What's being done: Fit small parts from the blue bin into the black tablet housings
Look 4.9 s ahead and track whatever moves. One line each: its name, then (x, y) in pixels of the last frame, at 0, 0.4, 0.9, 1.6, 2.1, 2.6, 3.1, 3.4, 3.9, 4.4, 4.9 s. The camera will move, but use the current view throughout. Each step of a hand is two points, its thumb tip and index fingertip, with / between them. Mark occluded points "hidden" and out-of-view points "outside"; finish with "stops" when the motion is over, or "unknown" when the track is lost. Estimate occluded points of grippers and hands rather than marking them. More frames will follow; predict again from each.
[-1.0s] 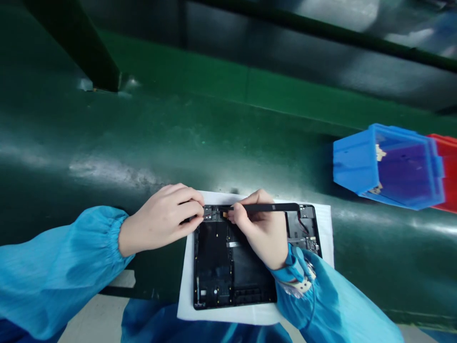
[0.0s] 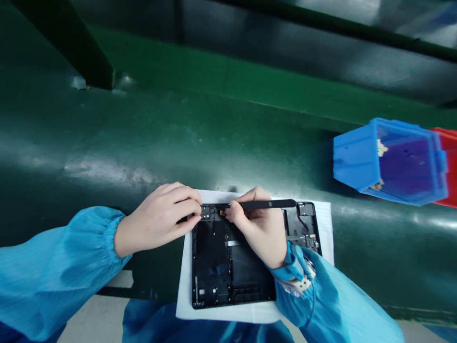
black tweezers: (257, 204) (258, 204) (257, 204) (256, 205) (264, 207) (264, 206) (310, 227) (230, 247) (250, 220) (250, 231) (229, 264)
left hand: (198, 212)/(196, 216) (197, 211)/(196, 217) (197, 212)/(196, 216) (197, 216)/(211, 209) (196, 216)/(211, 208) (195, 216)/(213, 210) (197, 216)/(224, 211) (196, 219)/(206, 212) (197, 219)/(212, 212) (208, 214)/(210, 216) (204, 237)/(214, 211)
right hand: (230, 202)/(235, 208) (231, 200)/(235, 207) (230, 201)/(235, 208) (228, 202)/(233, 206) (237, 202)/(241, 209) (237, 202)/(241, 210) (275, 207)/(267, 211) (216, 234)/(228, 234) (235, 206)/(232, 209) (232, 213)/(231, 217) (218, 231)/(218, 234)

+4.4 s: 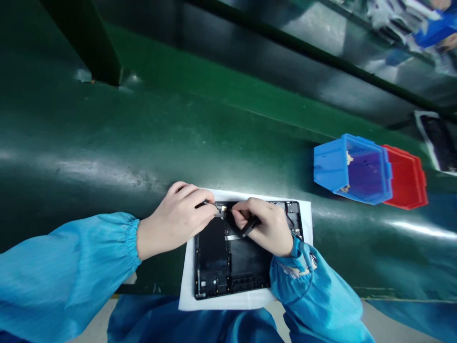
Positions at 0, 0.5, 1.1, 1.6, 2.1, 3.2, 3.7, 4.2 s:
black tablet housing on white sheet: (248, 248) (248, 248) (248, 248) (248, 248) (248, 248) (292, 267) (337, 38) (322, 27)
black tweezers: (250, 226) (231, 256) (238, 237) (225, 226) (237, 232) (394, 296) hidden hidden
left hand: (212, 211)/(212, 213) (207, 232)/(217, 208) (205, 229)/(217, 214) (206, 228)/(217, 214) (207, 228)/(216, 212) (239, 189)/(230, 192) outside/(265, 0) (244, 82)/(245, 69)
right hand: (234, 210)/(232, 214) (221, 227)/(220, 230) (227, 217)/(222, 213) (228, 211)/(226, 216) (232, 213)/(229, 215) (372, 254)/(371, 254) unknown

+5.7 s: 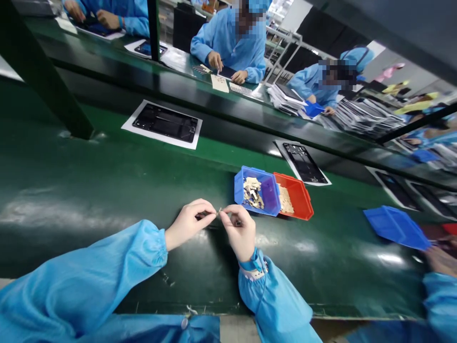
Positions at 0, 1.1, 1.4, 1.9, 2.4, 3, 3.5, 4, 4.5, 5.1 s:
black tweezers: hidden (305, 207) (238, 223) (235, 226) (257, 241) (278, 241) (209, 256) (219, 223) (218, 220) (216, 222)
small flex cable part: (218, 212) (217, 219) (217, 220) (217, 220) (243, 239) hidden hidden (189, 206) (189, 222) (189, 227)
beige backing paper scrap: hidden hidden hidden (215, 221) (214, 200) hidden hidden hidden hidden hidden
left hand: (214, 213)/(215, 215) (212, 216)/(214, 210) (213, 217)/(210, 215) (214, 218)/(216, 218) (211, 197)/(212, 200) (288, 178)/(290, 182) (213, 261)/(199, 261) (184, 204)/(180, 211) (185, 217)/(180, 222) (184, 222)/(182, 228)
right hand: (221, 211)/(220, 210) (294, 199)/(289, 196) (224, 218)/(219, 219) (218, 221)/(217, 224) (234, 245)/(227, 233) (279, 252)/(247, 236) (200, 266)/(196, 211) (217, 212)/(211, 214) (209, 218)/(207, 214) (203, 220)/(199, 220)

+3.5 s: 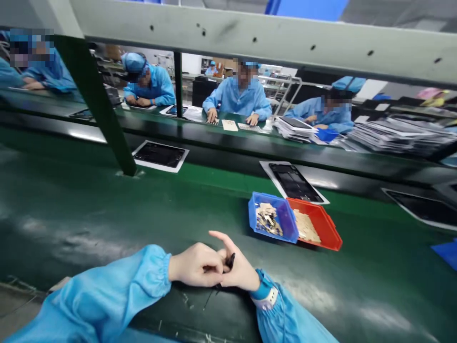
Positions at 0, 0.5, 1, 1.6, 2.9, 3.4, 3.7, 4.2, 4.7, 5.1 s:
black tablet housing on white sheet: (294, 182) (294, 182) (294, 182) (294, 182) (254, 175) (194, 186) (184, 247) (188, 269) stops
black tweezers: (223, 276) (231, 244) (231, 242) (228, 244) (300, 265) (305, 270) outside (254, 327) (198, 219) (189, 225)
small flex cable part: hidden (204, 229) (204, 244) (204, 248) (277, 268) (269, 267) outside (212, 341) (178, 221) (169, 230)
left hand: (225, 277)/(214, 281) (199, 227)/(196, 234) (201, 239)/(197, 244) (200, 243)/(198, 249) (246, 164)/(242, 164) (184, 191)/(184, 189) (188, 273)/(182, 254) (146, 325)/(159, 326) (166, 230)/(167, 232) (156, 232)/(157, 235)
right hand: (214, 285)/(210, 234) (228, 233)/(224, 237) (222, 240)/(220, 237) (217, 242)/(213, 242) (303, 261)/(287, 262) (299, 269)/(290, 264) outside (253, 318)/(239, 323) (191, 214)/(189, 218) (176, 223)/(177, 229)

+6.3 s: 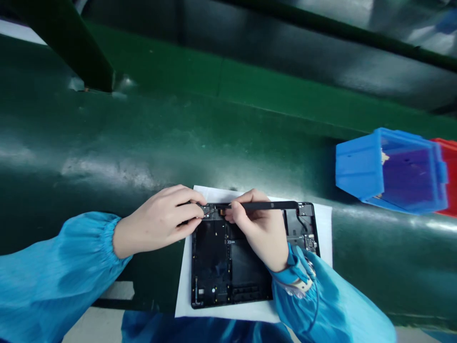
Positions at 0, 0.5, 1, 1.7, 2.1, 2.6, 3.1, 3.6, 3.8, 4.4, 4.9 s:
black tweezers: (258, 205) (258, 208) (265, 210) (268, 208) (268, 209) (297, 221) (221, 246) (231, 259) (233, 252) (236, 233) (282, 225)
left hand: (198, 215)/(201, 218) (197, 215)/(202, 216) (195, 218)/(211, 208) (199, 219)/(214, 212) (201, 224)/(217, 209) (211, 230)/(226, 210) (195, 228)/(202, 210) (210, 241)/(213, 209) (202, 234)/(214, 212) (201, 234)/(213, 214) (201, 230)/(214, 214)
right hand: (231, 201)/(233, 207) (230, 203)/(231, 211) (236, 204)/(238, 213) (239, 203)/(240, 212) (239, 202)/(240, 212) (266, 205)/(261, 203) (220, 233)/(225, 236) (224, 222)/(220, 225) (219, 237)/(215, 239) (229, 218)/(225, 213) (267, 215)/(244, 209)

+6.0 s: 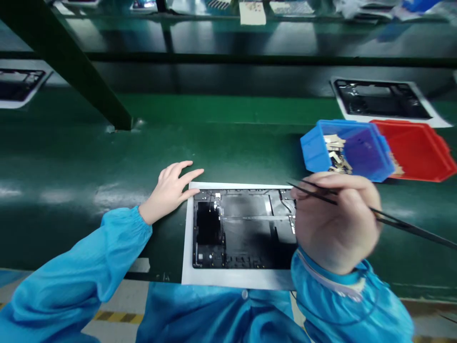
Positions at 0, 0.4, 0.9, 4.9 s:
black tablet housing on white sheet: (246, 229) (252, 234) (255, 114) (210, 79)
black tweezers: (375, 213) outside (377, 248) hidden
left hand: (196, 188)/(200, 171) (242, 184)/(239, 176) (233, 85)/(235, 89) unknown
right hand: (338, 185)/(321, 190) (420, 221)/(413, 224) (366, 223)/(344, 222) (369, 217)/(358, 188)

